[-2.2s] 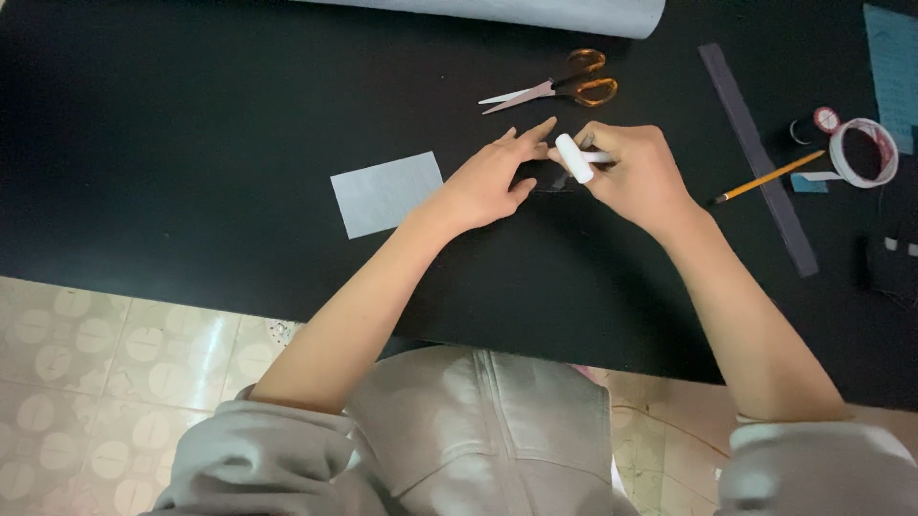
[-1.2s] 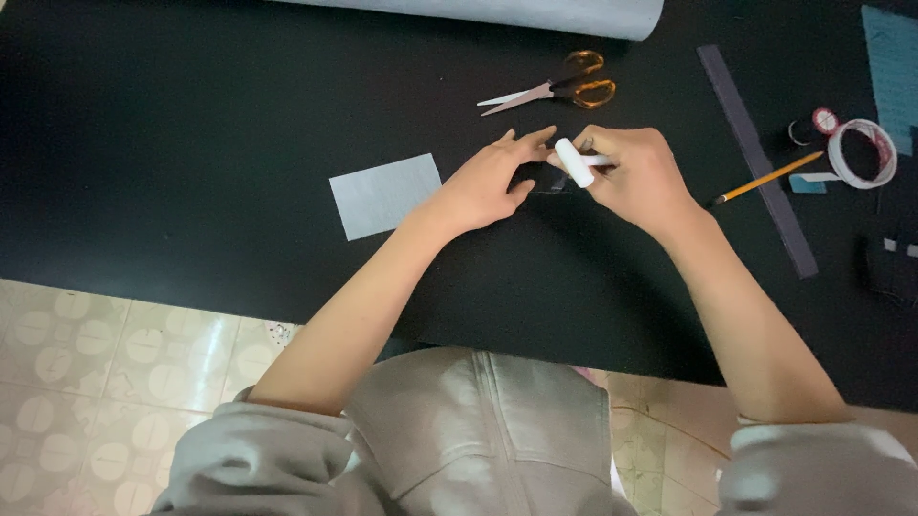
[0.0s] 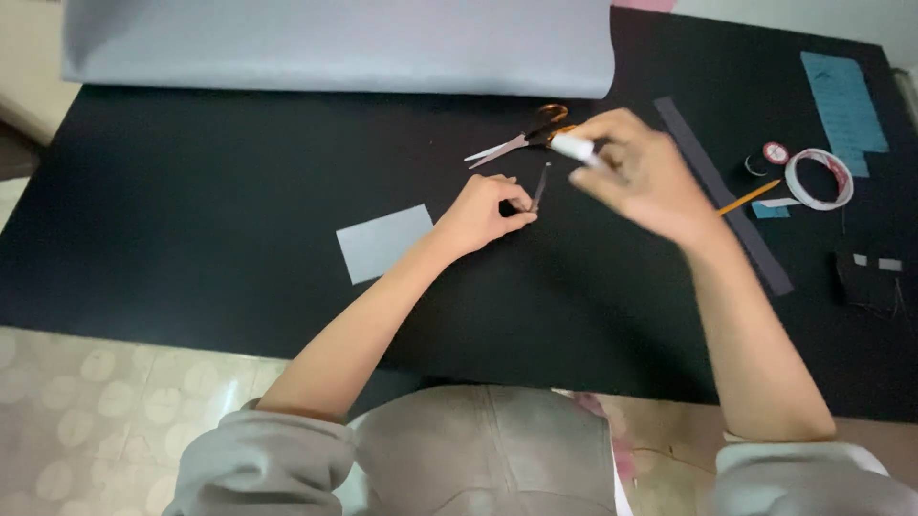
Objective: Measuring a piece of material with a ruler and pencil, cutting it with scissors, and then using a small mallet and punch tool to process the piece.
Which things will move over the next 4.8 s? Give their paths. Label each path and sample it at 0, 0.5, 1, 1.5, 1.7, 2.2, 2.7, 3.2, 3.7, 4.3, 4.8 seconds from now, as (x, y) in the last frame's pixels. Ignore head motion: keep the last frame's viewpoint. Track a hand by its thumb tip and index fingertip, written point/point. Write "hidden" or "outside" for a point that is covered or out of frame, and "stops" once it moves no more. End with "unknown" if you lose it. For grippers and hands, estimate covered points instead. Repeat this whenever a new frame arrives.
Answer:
white mallet: (585, 152) (578, 131) (574, 130) (548, 149) (561, 141) (611, 115) (559, 143) (571, 137) (628, 114) (623, 121) (556, 145)
metal punch tool: (541, 186) (522, 161) (517, 161) stops
left hand: (537, 218)/(533, 210) (518, 188)/(516, 184) stops
right hand: (578, 175)/(572, 142) (591, 160)/(579, 136) (587, 158)/(584, 139) (577, 190)/(570, 180) (579, 196)/(575, 206) (622, 167)/(603, 176) (584, 190)/(590, 199) (581, 194)/(583, 205) (631, 167)/(604, 184) (632, 179)/(602, 202) (583, 189)/(593, 214)

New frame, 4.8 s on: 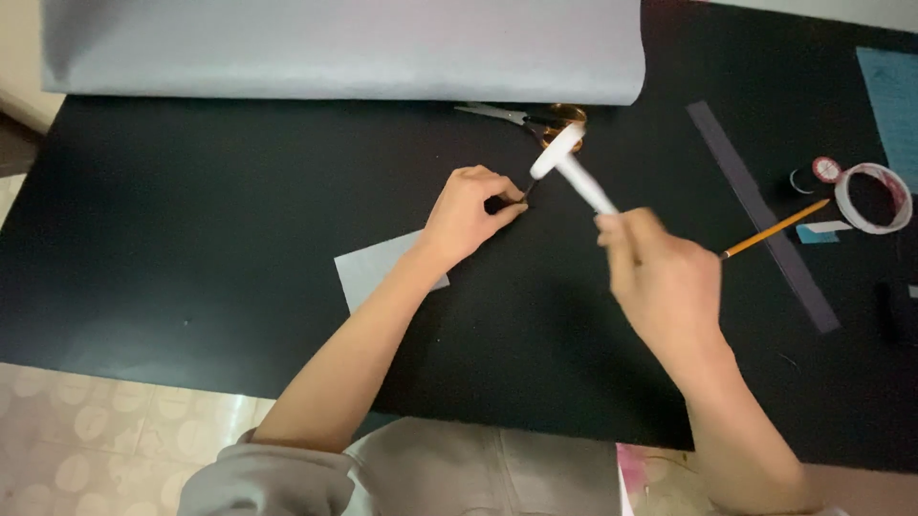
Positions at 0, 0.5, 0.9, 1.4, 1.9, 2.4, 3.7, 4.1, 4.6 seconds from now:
white mallet: (575, 172) (583, 171) (632, 160) (530, 176) (575, 149) (582, 165) (518, 195) (529, 188) (532, 186)
left hand: (524, 207)/(522, 203) (523, 206)/(521, 201) (526, 209)/(524, 201) (515, 196)/(527, 193) (519, 205)/(534, 189) (512, 201)/(528, 187) (519, 204)/(530, 189) (519, 203)/(532, 185) (537, 205)/(530, 194)
right hand: (605, 224)/(617, 251) (604, 236)/(608, 251) (594, 196)/(596, 178) (551, 190)/(544, 180) (564, 175)/(562, 178) (560, 182)/(572, 174) (538, 192)/(540, 179) (548, 191)/(550, 181) (546, 191)/(549, 180)

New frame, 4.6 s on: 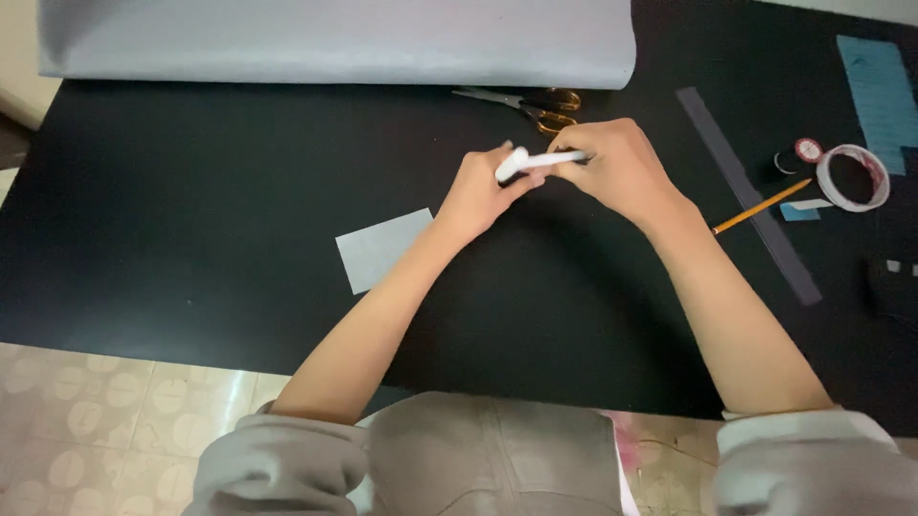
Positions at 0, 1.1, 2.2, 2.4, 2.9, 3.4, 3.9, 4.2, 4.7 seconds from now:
white mallet: (532, 162) (608, 120) (613, 113) (570, 156) (619, 113) (634, 113) (596, 131) (608, 131) (586, 149)
metal punch tool: (541, 175) (546, 150) (539, 148) (538, 165) (543, 156) stops
right hand: (546, 167)/(549, 156) (639, 165)/(623, 150) (642, 165)/(628, 155) (608, 187)/(602, 184) (642, 176)/(634, 171) (651, 176)/(639, 174) (624, 190)/(632, 191) (641, 192)/(639, 202) (616, 199)/(615, 213)

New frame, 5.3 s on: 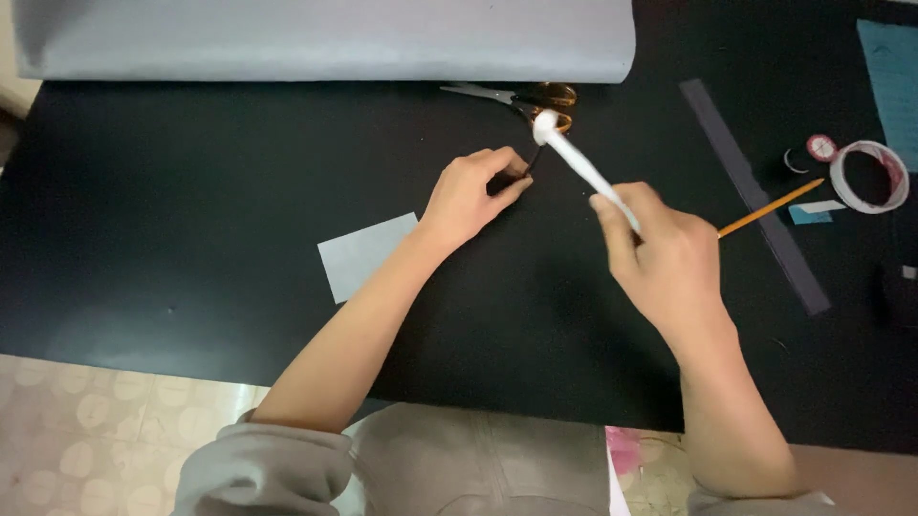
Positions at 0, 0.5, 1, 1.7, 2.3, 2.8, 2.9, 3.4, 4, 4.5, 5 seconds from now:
white mallet: (571, 155) (594, 135) (656, 110) (566, 213) (567, 201) (560, 222) (538, 235) (583, 233) (515, 244) (561, 190) (745, 122)
metal punch tool: (534, 161) (533, 160) (532, 158) (558, 181) (548, 208) (564, 210) (546, 217) (573, 216) (572, 201) (571, 189) (665, 143)
small black piece of material: hidden hidden hidden hidden (540, 211) (530, 214) (535, 210) (535, 207) (518, 202) (555, 215) (559, 208)
left hand: (529, 182)/(526, 174) (528, 182)/(526, 176) (528, 180)/(525, 174) (544, 210)/(543, 197) (533, 215)/(550, 207) (528, 213)/(545, 200) (526, 210)/(547, 199) (521, 208)/(546, 174) (521, 210)/(539, 175) (500, 181)/(531, 162) (523, 207)/(544, 203)
right hand: (604, 202)/(606, 210) (605, 206)/(599, 222) (651, 188)/(626, 186) (564, 215)/(562, 180) (584, 198)/(565, 191) (568, 215)/(554, 212) (557, 227)/(546, 225) (581, 225)/(573, 218) (553, 221)/(549, 219) (579, 191)/(570, 185) (700, 116)/(683, 126)

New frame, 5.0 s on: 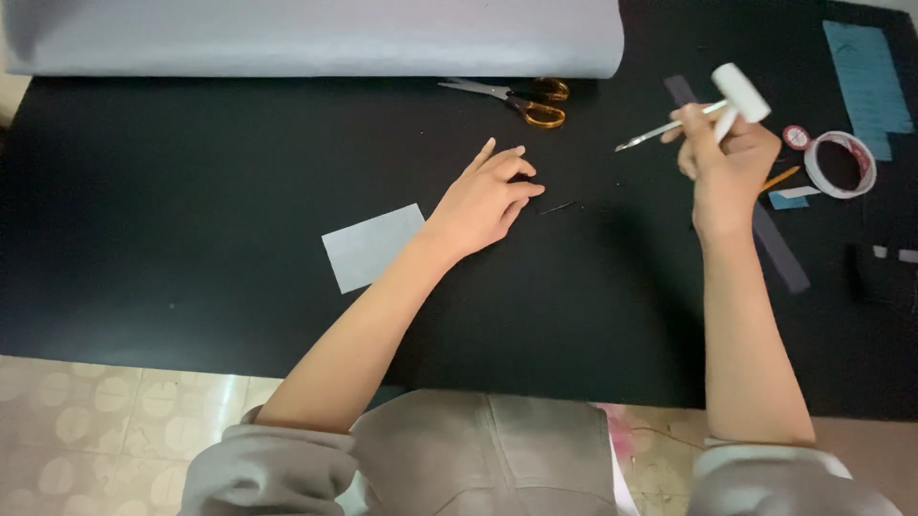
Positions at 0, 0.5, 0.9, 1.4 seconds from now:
white mallet: (732, 110) (805, 99) (804, 92) (799, 90)
metal punch tool: (658, 132) (707, 124) stops
left hand: (523, 197)/(543, 193) (523, 192)/(543, 178) (516, 191)/(536, 176) (519, 192)/(535, 175)
right hand: (690, 106)/(674, 116) (759, 99)/(736, 108) (769, 99)/(742, 111) (762, 103)/(737, 116)

